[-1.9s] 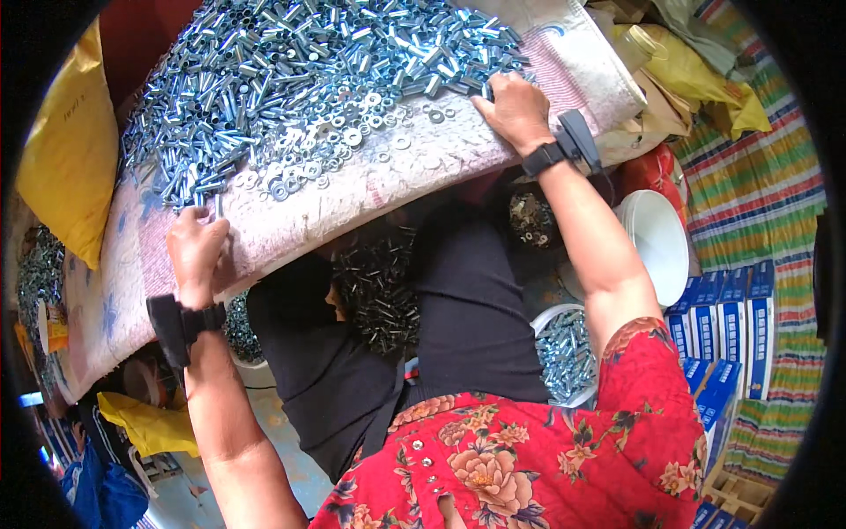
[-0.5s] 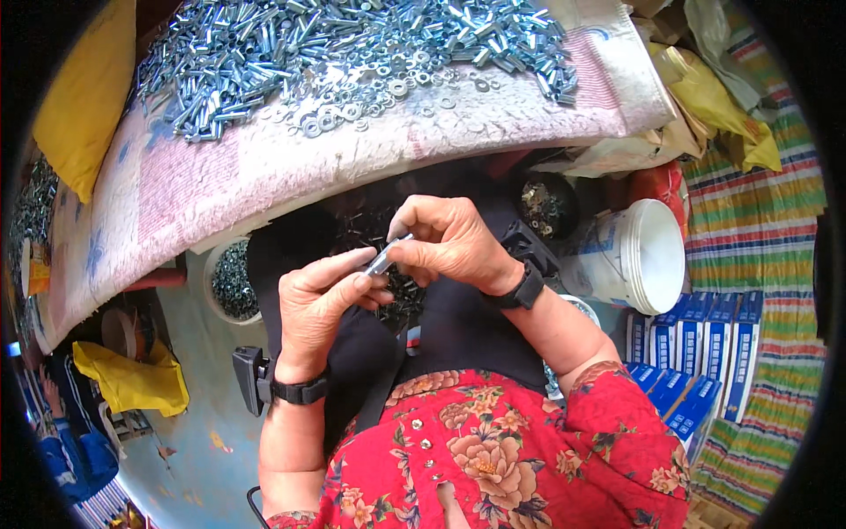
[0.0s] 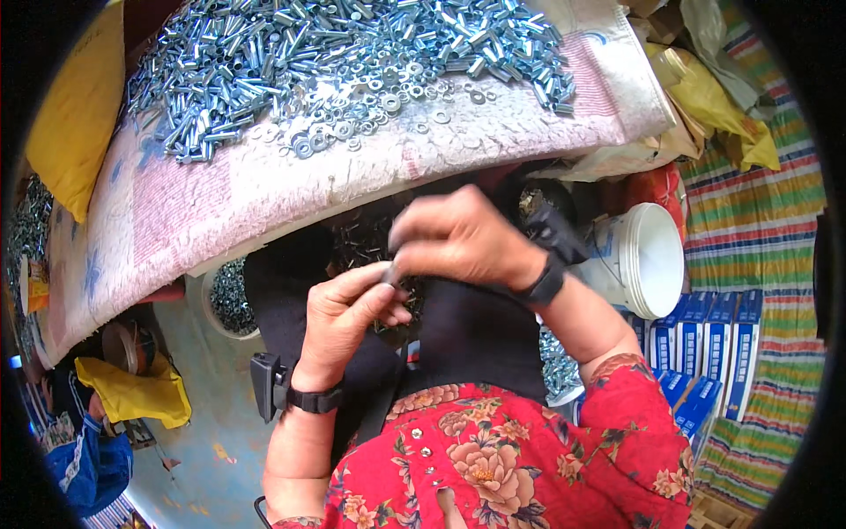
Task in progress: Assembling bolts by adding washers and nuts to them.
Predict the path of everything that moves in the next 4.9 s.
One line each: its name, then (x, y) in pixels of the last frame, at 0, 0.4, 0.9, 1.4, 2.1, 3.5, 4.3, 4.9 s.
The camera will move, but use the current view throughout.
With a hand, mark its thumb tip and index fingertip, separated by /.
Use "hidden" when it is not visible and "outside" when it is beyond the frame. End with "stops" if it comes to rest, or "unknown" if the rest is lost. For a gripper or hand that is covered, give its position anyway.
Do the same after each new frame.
steel bolt: (390, 276) (377, 251) (405, 230) (387, 235) (375, 275) (366, 273) (418, 292) (415, 303)
steel sleeve: (391, 275) (376, 266) (403, 243) (386, 243) (374, 279) (364, 276) (390, 293) (412, 308)
steel washer: hidden hidden hidden (405, 187) (374, 264) (367, 271) (419, 290) (414, 301)
hex nut: hidden hidden hidden hidden hidden (369, 260) (432, 272) (425, 293)
left hand: (388, 291)/(396, 266) (368, 280)/(388, 267) (393, 258)/(413, 251) (378, 256)/(402, 253) (374, 285)/(386, 268) (374, 286)/(382, 270) (415, 302)/(415, 285) (400, 314)/(406, 297)
right hand: (402, 259)/(400, 243) (494, 96)/(502, 97) (508, 90)/(515, 82) (415, 184)/(410, 181) (383, 260)/(379, 259) (385, 265)/(388, 248) (436, 265)/(447, 262) (401, 236)/(402, 233)

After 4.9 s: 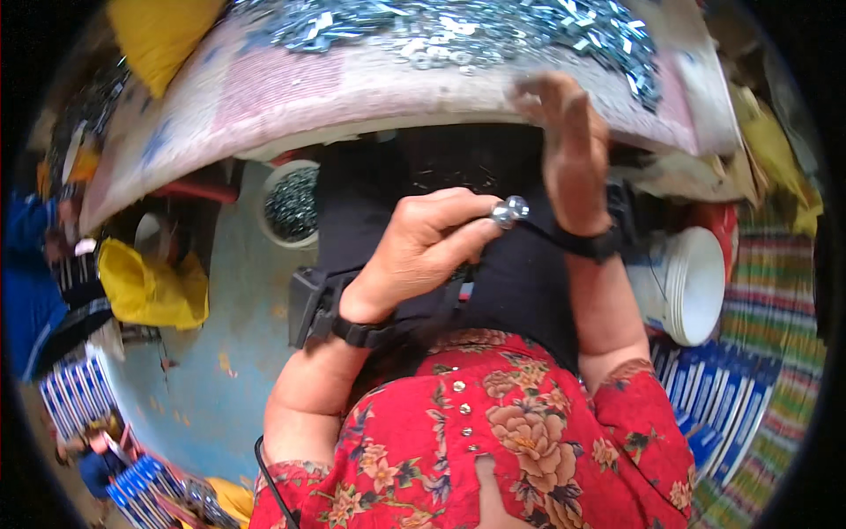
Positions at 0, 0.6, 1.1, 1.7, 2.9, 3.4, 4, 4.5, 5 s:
steel bolt: (505, 214) (485, 201) hidden hidden hidden hidden hidden hidden hidden
steel washer: (505, 213) (485, 201) hidden hidden hidden hidden hidden hidden hidden
hex nut: (517, 208) (492, 198) hidden hidden hidden hidden hidden hidden hidden
steel sleeve: hidden hidden hidden hidden hidden hidden (490, 179) (469, 206) (458, 192)
left hand: (489, 219)/(498, 208) (475, 215)/(479, 213) (382, 45)/(369, 42) (369, 60)/(367, 61) (339, 23)/(333, 28) (459, 162)/(466, 182) (453, 211)/(466, 193) (446, 223)/(460, 184) (455, 195)/(470, 188)
right hand: (528, 130)/(522, 137) (484, 203)/(490, 195) (506, 193)/(518, 197) (478, 200)/(487, 201) (473, 193)/(477, 193) (456, 180)/(444, 147) (495, 171)/(492, 167) (461, 213)/(464, 205) (541, 89)/(541, 88)

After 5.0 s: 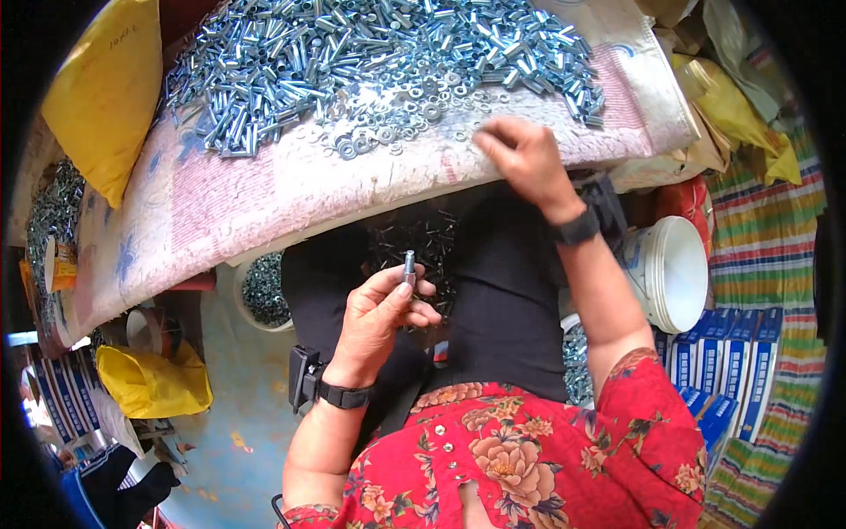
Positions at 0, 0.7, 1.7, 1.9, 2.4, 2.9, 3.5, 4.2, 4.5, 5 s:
steel bolt: (410, 268) (412, 282) (407, 281) (406, 280) (411, 276) (399, 261) (398, 253) (379, 254) stops
steel sleeve: (408, 279) (412, 293) (409, 292) (407, 291) (412, 286) (399, 270) (390, 269) stops
steel washer: hidden hidden hidden hidden (451, 139) (416, 172) (396, 252) (379, 256) stops
left hand: (406, 285)/(420, 269) (406, 292)/(423, 280) (401, 291)/(418, 277) (400, 290)/(417, 276) (406, 288)/(419, 273) (398, 281)/(409, 262) (398, 269)/(400, 247) (380, 273)/(390, 255) stops
right hand: (474, 144)/(475, 141) (454, 101)/(458, 96) (462, 92)/(459, 71) (471, 116)/(465, 102) (459, 143)/(456, 138) (437, 184)/(419, 177) (402, 246)/(391, 239) (433, 137)/(417, 111) (494, 122)/(483, 92) (446, 101)/(424, 91)

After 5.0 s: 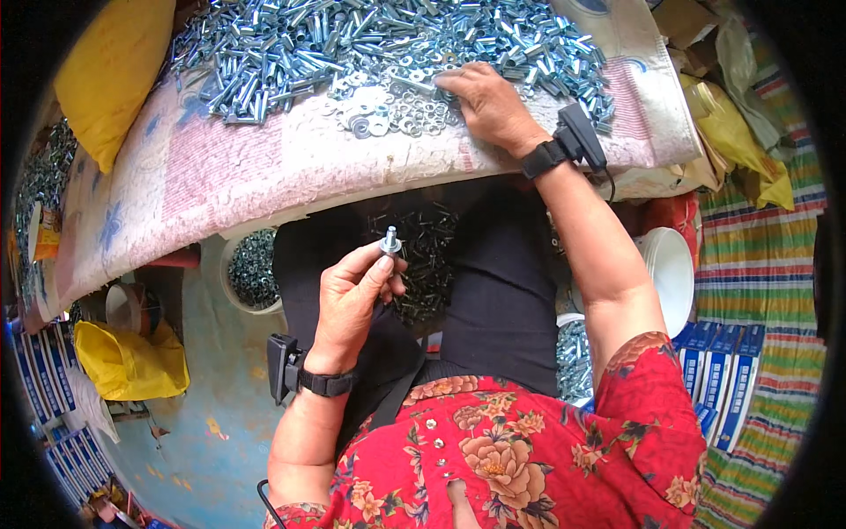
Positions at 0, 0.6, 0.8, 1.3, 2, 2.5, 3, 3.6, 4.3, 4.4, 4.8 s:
steel bolt: (390, 242) (394, 242) (405, 234) (421, 249) (385, 214) (427, 267) hidden hidden hidden hidden hidden
steel sleeve: (389, 257) (391, 257) (401, 250) (395, 243) (384, 231) hidden hidden hidden hidden hidden hidden
steel washer: (390, 245) (394, 246) (403, 238) (421, 249) (385, 219) hidden hidden hidden hidden hidden hidden
hex nut: hidden (478, 127) (479, 139) (430, 239) (384, 205) hidden hidden hidden hidden hidden hidden
steel bolt: hidden hidden hidden hidden hidden hidden (423, 89) (492, 116) (483, 113) (485, 113) (400, 239)
steel sleeve: hidden hidden hidden hidden hidden hidden hidden hidden hidden (271, 85) (355, 212)
left hand: (388, 262)/(396, 246) (391, 263)/(401, 247) (398, 256)/(407, 241) (419, 267)/(426, 248) (384, 236)/(391, 219) (426, 278)/(421, 265) (271, 141)/(269, 125) (272, 72)/(277, 59) (263, 84)/(244, 87) (276, 66)/(276, 73) (337, 210)/(348, 191)
right hand: (464, 92)/(443, 79) (480, 133)/(481, 121) (482, 141)/(483, 129) (444, 242)/(429, 231) (409, 435)/(372, 403) (410, 251)/(435, 242) (419, 97)/(431, 92) (501, 116)/(487, 113) (491, 118)/(480, 115) (491, 118)/(482, 113) (426, 264)/(412, 251)

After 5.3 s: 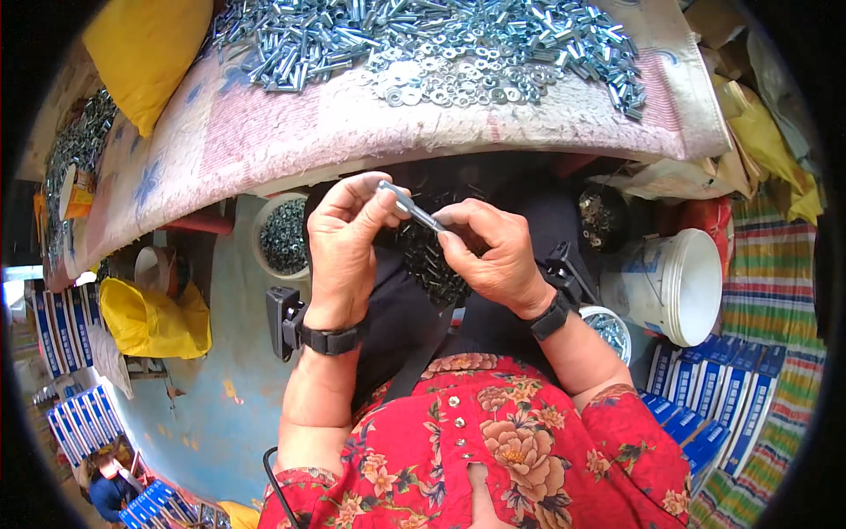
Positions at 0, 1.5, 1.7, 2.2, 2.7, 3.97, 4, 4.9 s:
steel bolt: (423, 216) (409, 203) (425, 191) (430, 192) (393, 177) (433, 196) (435, 196) (466, 208)
steel sleeve: (395, 197) (412, 214) (425, 202) (426, 199) (391, 190) (427, 201) (429, 201) hidden
steel washer: hidden (433, 112) (425, 157) (428, 190) (391, 181) (437, 194) (439, 194) (464, 209)
hex nut: hidden hidden hidden hidden hidden (445, 182) (449, 182) (472, 206)
left hand: (388, 195)/(387, 178) (412, 215)/(418, 197) (431, 216)/(430, 193) (434, 211)/(427, 183) (402, 201)/(393, 176) (437, 215)/(434, 193) (438, 215)/(435, 192) (469, 233)/(464, 216)
right hand: (445, 236)/(442, 227) (432, 126)/(434, 116) (429, 168)/(426, 160) (427, 173)/(423, 170) (408, 148)/(412, 127) (464, 196)/(452, 173) (465, 196)/(454, 174) (485, 238)/(434, 167)

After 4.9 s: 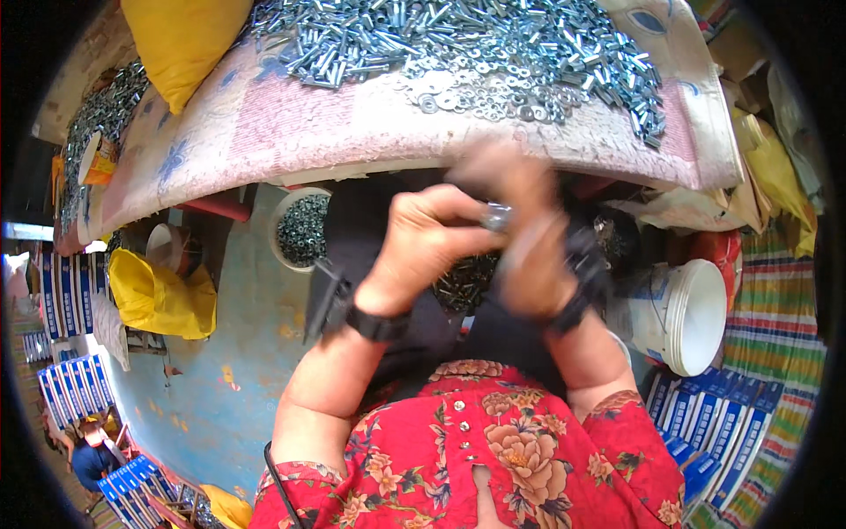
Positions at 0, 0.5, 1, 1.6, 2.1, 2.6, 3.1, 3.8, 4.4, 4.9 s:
steel bolt: (493, 217) (465, 229) hidden hidden hidden hidden hidden hidden hidden hidden
steel washer: (492, 217) (462, 230) hidden hidden hidden hidden hidden hidden hidden hidden
hex nut: (500, 216) (471, 223) hidden hidden hidden hidden hidden hidden hidden hidden
bunch of bolts and sleeves: hidden hidden outside (332, 14) (342, 39) (354, 63) (346, 72) stops
left hand: (494, 241)/(491, 224) (464, 257)/(462, 237) (369, 52)/(348, 43) outside/(325, 3) (339, 39)/(352, 30) (366, 60)/(352, 52) (300, 21)/(271, 16) (362, 12)/(351, 5) (370, 13)/(360, 0) (367, 14)/(364, 8)
right hand: (514, 242)/(471, 172) (475, 238)/(476, 220) (508, 220)/(519, 228) (500, 234)/(505, 235) (485, 227)/(492, 228) (474, 229)/(484, 230) (488, 234)/(495, 233) (478, 188)/(475, 165) (376, 23)/outside (372, 4)/outside

